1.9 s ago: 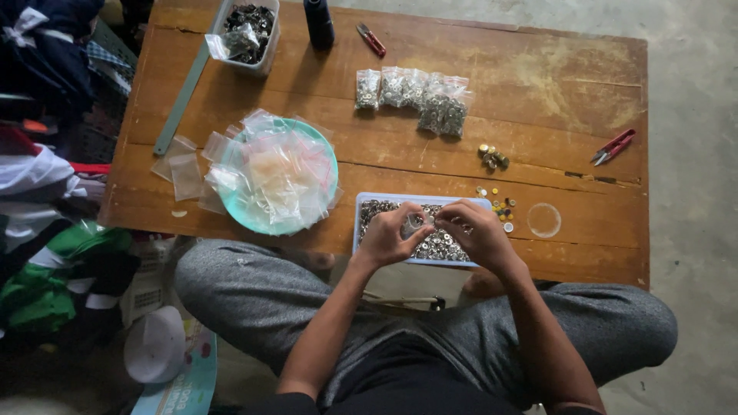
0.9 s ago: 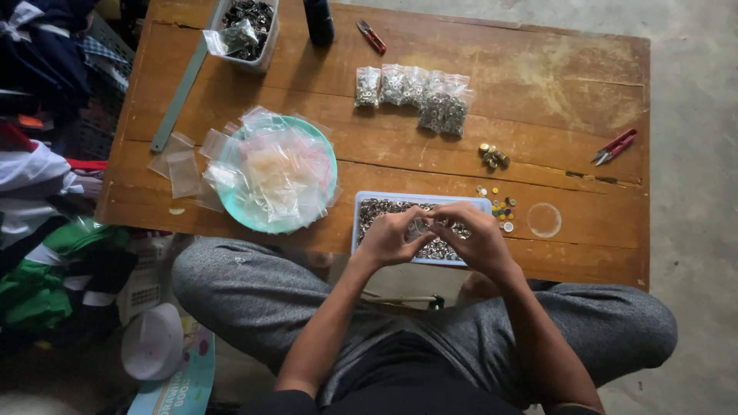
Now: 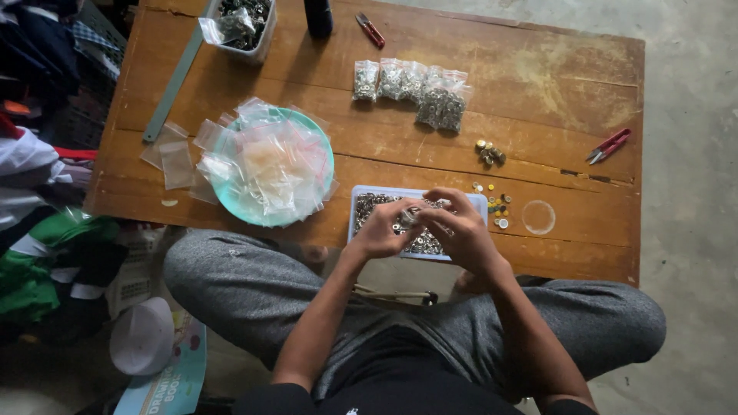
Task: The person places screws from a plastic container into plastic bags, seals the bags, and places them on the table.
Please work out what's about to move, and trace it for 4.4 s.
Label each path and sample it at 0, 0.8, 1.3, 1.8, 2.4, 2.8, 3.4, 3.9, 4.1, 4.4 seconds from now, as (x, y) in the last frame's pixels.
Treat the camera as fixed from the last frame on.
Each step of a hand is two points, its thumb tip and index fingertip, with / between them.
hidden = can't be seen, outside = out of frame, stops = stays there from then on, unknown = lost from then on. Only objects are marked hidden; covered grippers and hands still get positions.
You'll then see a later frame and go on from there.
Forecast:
small clear zip bag filled with screws: (409, 218) (418, 218) (415, 220) (414, 220) (415, 215) (415, 218) (420, 216) (430, 215) stops

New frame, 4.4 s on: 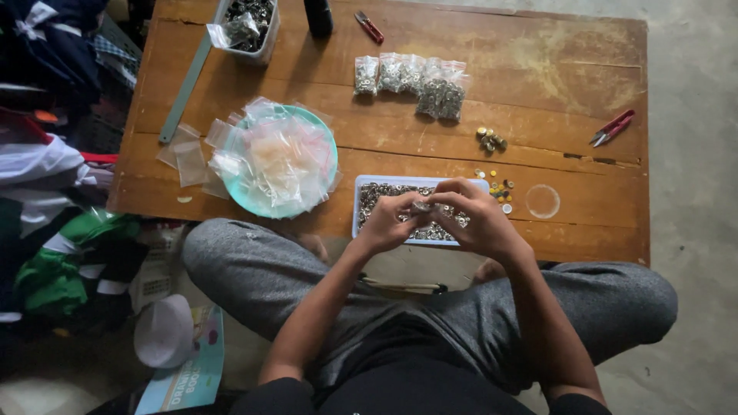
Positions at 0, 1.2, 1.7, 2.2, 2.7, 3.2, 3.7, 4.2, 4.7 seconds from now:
small clear zip bag filled with screws: (420, 207) (410, 208) (417, 206) (406, 116) (398, 99) stops
small clear zip bag, nearly empty: hidden hidden hidden hidden hidden hidden hidden (348, 187) (401, 219)
left hand: (435, 220)/(432, 211) (431, 226)/(433, 209) (436, 226)/(434, 203) (428, 221)/(426, 208) (426, 233)/(422, 220) (310, 142)/(308, 158) (286, 172)/(266, 158) (372, 200)/(360, 170) (417, 230)/(420, 204)
right hand: (434, 213)/(426, 199) (434, 220)/(425, 206) (435, 211)/(433, 207) (423, 114)/(419, 95) (422, 88)/(415, 84) (469, 200)/(463, 175) (455, 227)/(446, 209) (440, 219)/(428, 207) (421, 243)/(406, 218)

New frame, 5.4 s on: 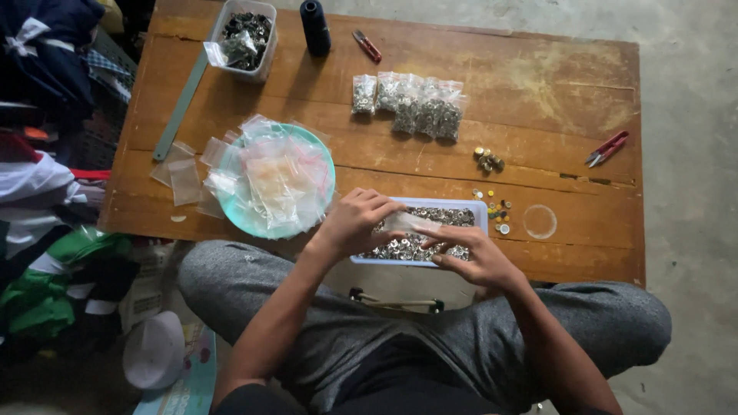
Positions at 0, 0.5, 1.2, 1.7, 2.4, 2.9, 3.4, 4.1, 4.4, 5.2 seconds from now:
small clear zip bag, nearly empty: (406, 222) (426, 230) (407, 225) (411, 233) (411, 231) (411, 232) (411, 235) (410, 236) (403, 231) (397, 226)
left hand: (405, 236)/(404, 207) (429, 251)/(435, 217) (422, 237)/(422, 213) (423, 251)/(427, 221) (422, 246)/(423, 215) (421, 247)/(421, 218) (424, 247)/(421, 221) (425, 249)/(422, 221) (423, 244)/(418, 217) (414, 239)/(406, 203)
right hand: (432, 259)/(417, 228) (430, 257)/(414, 237) (453, 230)/(444, 220) (431, 243)/(430, 235) (439, 236)/(430, 226) (434, 231)/(428, 227) (429, 231)/(423, 226) (430, 234)/(426, 227) (434, 232)/(428, 224) (427, 241)/(417, 236)

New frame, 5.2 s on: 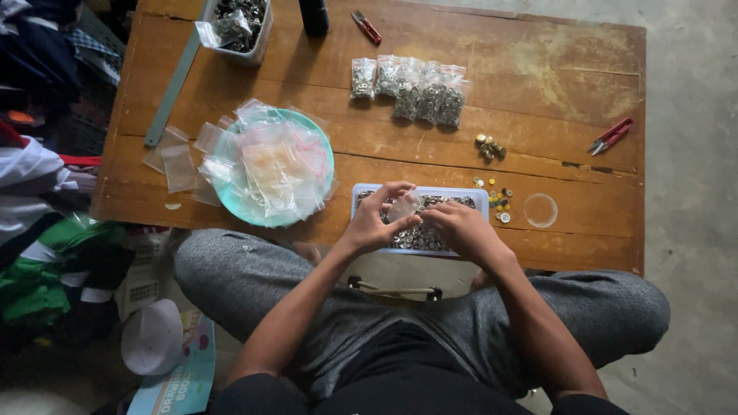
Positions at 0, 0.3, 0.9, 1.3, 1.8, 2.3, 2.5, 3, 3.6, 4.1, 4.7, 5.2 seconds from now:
small clear zip bag, nearly empty: (404, 207) (404, 209) (406, 211) (415, 221) (411, 216) (406, 215) (406, 216) (409, 213) (416, 222) stops
left hand: (421, 220)/(414, 184) (424, 226)/(417, 190) (426, 228)/(419, 195) (432, 237)/(430, 207) (428, 231)/(428, 206) (427, 227)/(421, 202) (427, 230)/(422, 204) (426, 224)/(424, 202) (437, 236)/(429, 210) (426, 225)/(427, 212) stops
right hand: (432, 224)/(423, 219) (438, 221)/(426, 212) (439, 217)/(434, 212) (436, 212)/(436, 211) (443, 201)/(440, 200) (436, 225)/(430, 220) (441, 220)/(432, 200) (441, 217)/(436, 207) (434, 219)/(432, 212) (433, 217)/(432, 212) (428, 219)/(429, 205) (436, 218)/(428, 213)

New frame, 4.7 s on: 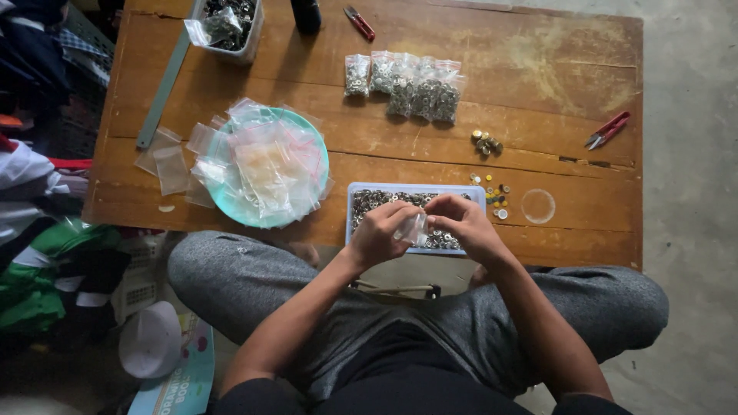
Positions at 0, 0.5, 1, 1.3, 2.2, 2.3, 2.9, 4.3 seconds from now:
right hand: (423, 222)/(424, 207) (431, 219)/(423, 215) (431, 215)/(425, 208) (421, 223)/(417, 214) (419, 229)/(418, 227) (423, 227)/(421, 224) (452, 211)/(439, 204) (434, 207)/(431, 200)

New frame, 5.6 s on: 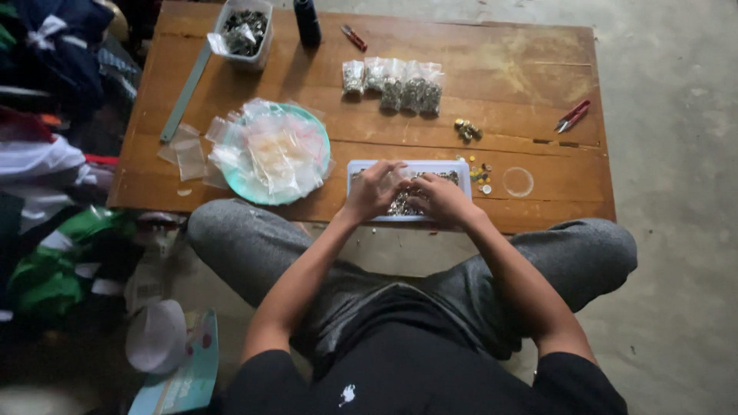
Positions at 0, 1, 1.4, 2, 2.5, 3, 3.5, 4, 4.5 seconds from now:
left hand: (411, 183)/(405, 166) (415, 189)/(411, 167) (413, 184)/(407, 166) (413, 185)/(407, 172) (410, 178)/(403, 172) (409, 174)/(405, 168) (416, 187)/(408, 170) (420, 197)/(414, 176) (419, 194)/(414, 175)
right hand: (409, 200)/(408, 189) (417, 185)/(423, 185) (423, 185)/(414, 178) (413, 202)/(414, 184) (419, 201)/(417, 193) (424, 193)/(414, 184) (428, 171)/(422, 161) (421, 170)/(410, 163) (418, 175)/(404, 161)

